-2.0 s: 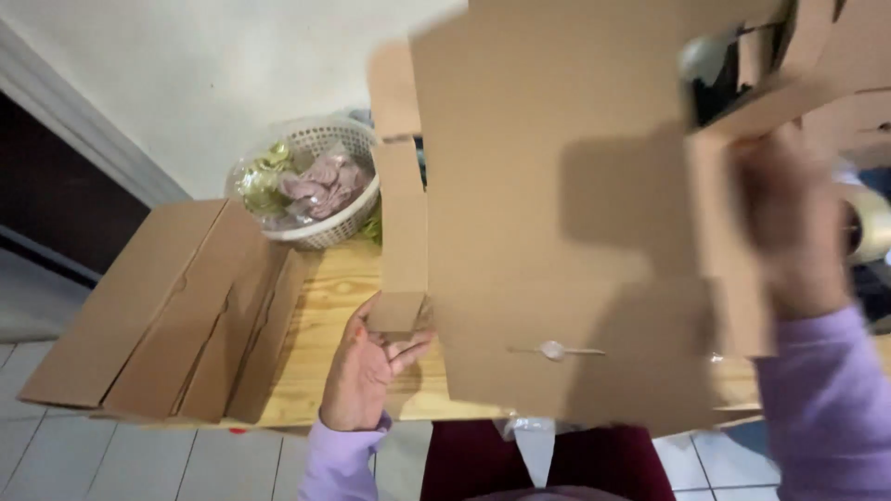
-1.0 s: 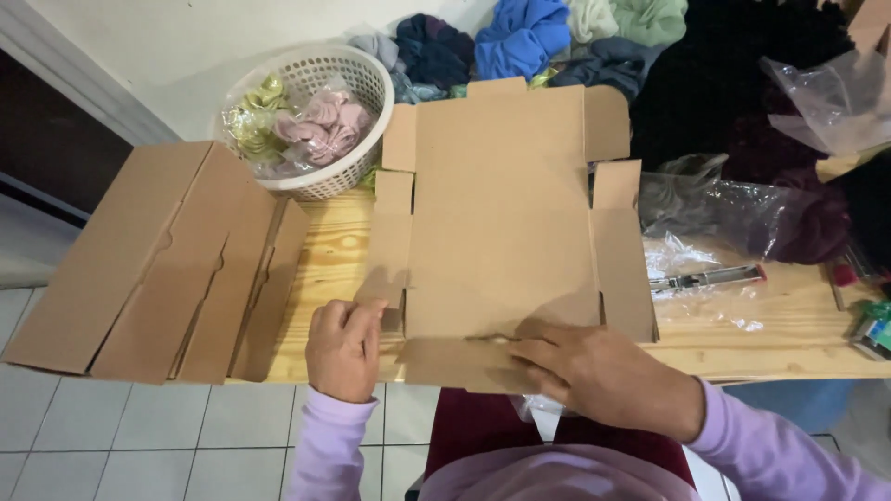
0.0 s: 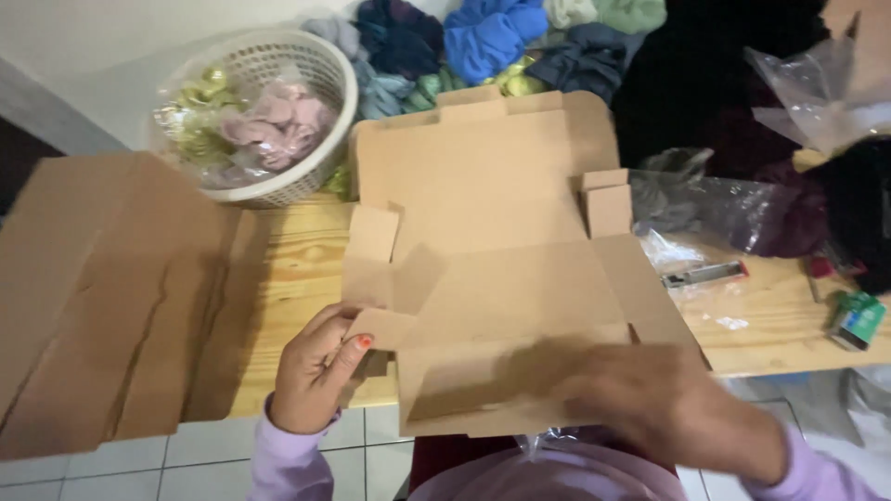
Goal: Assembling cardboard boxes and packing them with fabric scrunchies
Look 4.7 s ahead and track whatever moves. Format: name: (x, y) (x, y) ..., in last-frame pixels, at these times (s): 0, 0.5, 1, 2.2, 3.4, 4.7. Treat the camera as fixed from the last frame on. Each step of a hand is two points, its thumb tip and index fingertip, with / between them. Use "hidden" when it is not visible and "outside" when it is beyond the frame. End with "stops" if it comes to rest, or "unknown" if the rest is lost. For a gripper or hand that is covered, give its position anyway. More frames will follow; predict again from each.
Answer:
brown cardboard mailer box: (501, 264) (494, 282) (495, 290) (500, 266) (494, 241) (475, 240)
left hand: (363, 337)/(363, 349) (343, 321)/(334, 353) (380, 330)/(377, 337) outside/(442, 368) (452, 356)/(443, 316) (431, 338)/(430, 349)
right hand: (600, 411)/(555, 397) (692, 381)/(685, 293) (638, 315)/(630, 303) (630, 459)/(596, 326) (583, 329)/(567, 309) (273, 117)/(297, 58)

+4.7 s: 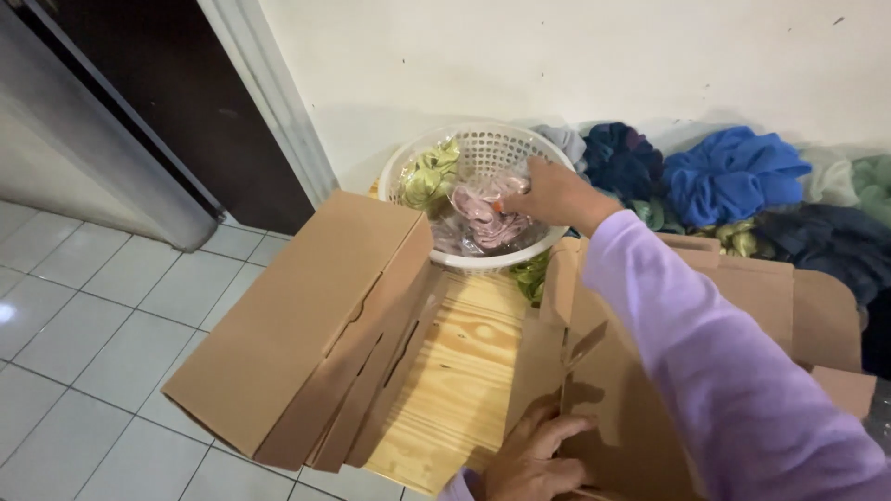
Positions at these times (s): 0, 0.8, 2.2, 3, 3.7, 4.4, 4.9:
brown cardboard mailer box: (668, 390) (652, 390) (720, 414) (685, 368) (643, 360) (619, 349) (617, 343)
bagged pink scrunchie: (487, 209) (475, 213) (620, 426) (632, 415) (617, 410) (619, 402) (618, 398)
bagged lime-green scrunchie: (427, 174) (427, 174) (427, 174) (427, 174) (427, 174) (451, 179) (449, 178)
left hand: (588, 477)/(580, 487) (587, 473)/(581, 471) (615, 500)/(611, 440) (620, 462)/(606, 455) (586, 449)/(599, 399) stops
right hand: (500, 202)/(532, 157) (494, 217)/(515, 198) (628, 421)/(600, 389) (528, 231)/(532, 229) (493, 236)/(463, 191) (496, 181)/(485, 141) (497, 175)/(490, 132)

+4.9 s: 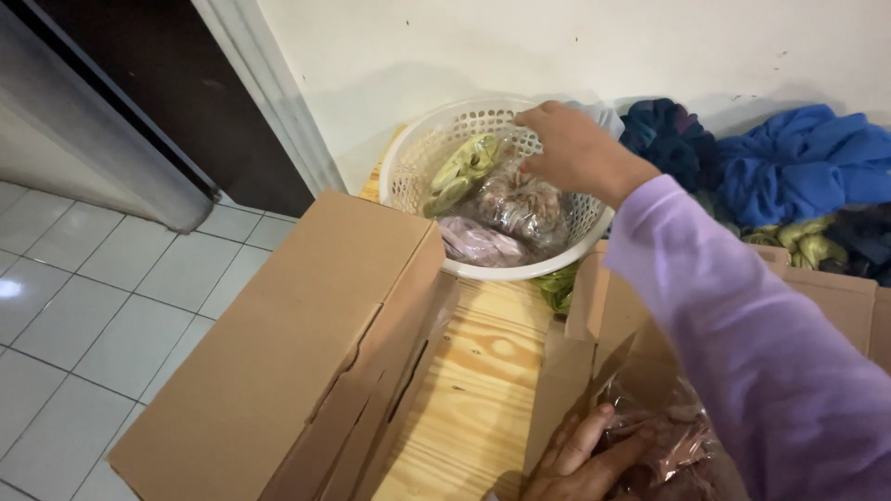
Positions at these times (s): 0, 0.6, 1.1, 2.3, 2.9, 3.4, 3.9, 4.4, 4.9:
brown cardboard mailer box: (668, 376) (758, 346) (770, 336) (717, 405) (755, 423) (724, 390) (708, 380) (703, 382) (701, 376)
bagged pink scrunchie: (668, 443) (637, 441) (635, 437) (671, 461) (682, 467) (670, 459) (663, 455) (672, 459) (666, 452)
bagged lime-green scrunchie: (464, 170) (457, 186) (461, 178) (501, 178) (512, 179) (485, 162) stops
bagged brown scrunchie: (522, 205) (522, 205) (522, 205) (522, 205) (522, 205) (513, 196) (508, 179) (517, 166) (509, 200)
left hand: (635, 500)/(646, 435) (617, 498)/(646, 440) (627, 490)/(648, 440) outside outside (639, 496)/(633, 456) (628, 498)/(635, 448) (643, 497)/(636, 462) (631, 494)/(643, 452)
right hand: (522, 168)/(513, 115) (497, 173)/(462, 163) (499, 171)/(433, 134) (507, 214)/(497, 212) (512, 237)/(507, 207) (533, 252)/(503, 169) (546, 189)/(504, 154) (535, 187)/(529, 142) (516, 238)/(502, 176)

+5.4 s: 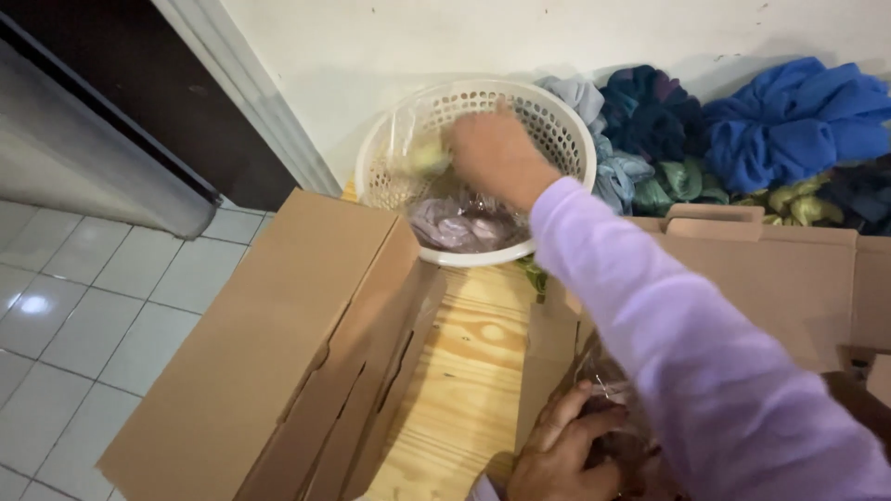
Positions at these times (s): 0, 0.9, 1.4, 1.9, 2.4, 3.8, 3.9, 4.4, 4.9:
brown cardboard mailer box: (752, 320) (760, 420) (757, 420) (756, 428) (752, 426) (717, 410) (717, 401) (709, 395) (707, 397)
bagged pink scrunchie: (626, 424) (657, 440) (649, 441) (669, 460) (672, 469) (641, 458) (643, 454) (641, 460) (645, 468)
bagged lime-green scrunchie: (429, 150) outside outside outside outside outside stops
left hand: (617, 467)/(622, 413) outside/(650, 495) outside/(656, 448) outside/(724, 469) outside/(725, 467) (661, 470)/(621, 403) (659, 467)/(620, 401) (651, 458)/(621, 404) (654, 462)/(625, 411)
right hand: (462, 149)/(462, 168) (853, 490)/(821, 470) outside/(767, 480) outside/(758, 482) outside/(815, 443) (849, 467)/(855, 403) (887, 398)/outside (875, 357)/(889, 331) (880, 349)/outside

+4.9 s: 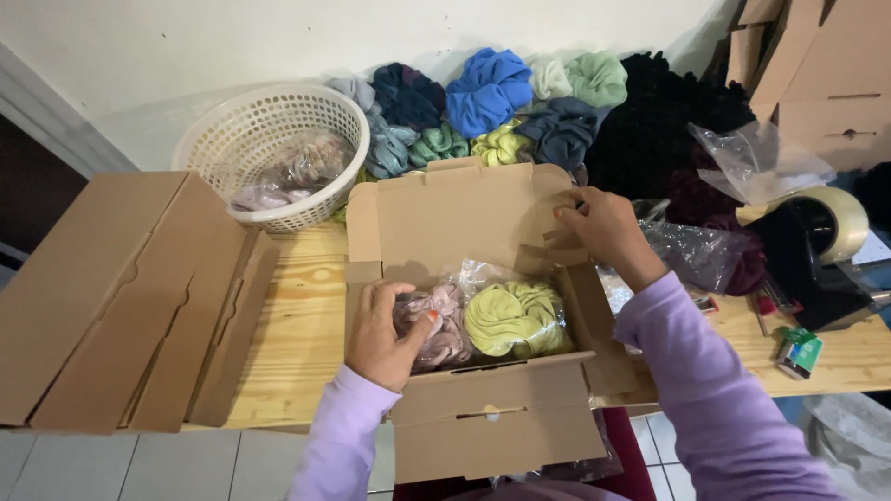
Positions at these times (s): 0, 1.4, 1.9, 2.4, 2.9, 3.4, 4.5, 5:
brown cardboard mailer box: (471, 271) (472, 274) (471, 275) (482, 297) (475, 302) (453, 299) (475, 291) (483, 303)
left hand: (433, 315)/(411, 289) (434, 315)/(415, 291) (433, 313)/(411, 287) (430, 308)/(408, 283) (390, 310)/(385, 282) (386, 316)/(371, 284) (376, 315)/(357, 291) (371, 323)/(369, 276)
right hand: (561, 215)/(569, 197) (564, 201)/(574, 181) (588, 218)/(586, 185) (580, 287)/(584, 235) (568, 319)/(567, 279) (435, 342)/(437, 306) (375, 287)/(350, 289) (393, 365)/(361, 299)

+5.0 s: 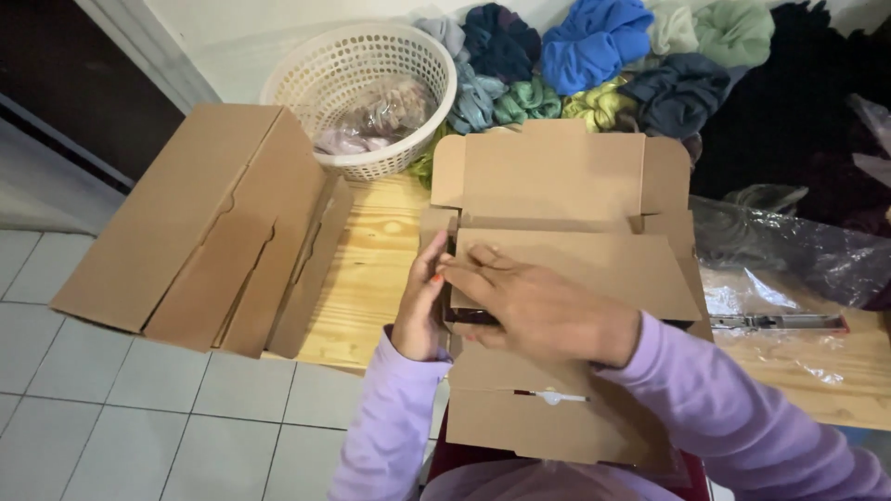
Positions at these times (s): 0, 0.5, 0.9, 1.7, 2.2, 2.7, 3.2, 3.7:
left hand: (441, 283)/(442, 234) (488, 304)/(471, 252) (491, 303)/(474, 251) (490, 307)/(473, 252) (486, 309)/(473, 252) (485, 310)/(473, 255) (479, 297)/(449, 234) (474, 305)/(445, 251)
right hand: (464, 329)/(437, 258) (584, 327)/(551, 292) (582, 329)/(555, 289) (587, 328)/(555, 299) (598, 333)/(539, 310) (597, 330)/(543, 313) (547, 374)/(540, 279) (638, 309)/(656, 296)

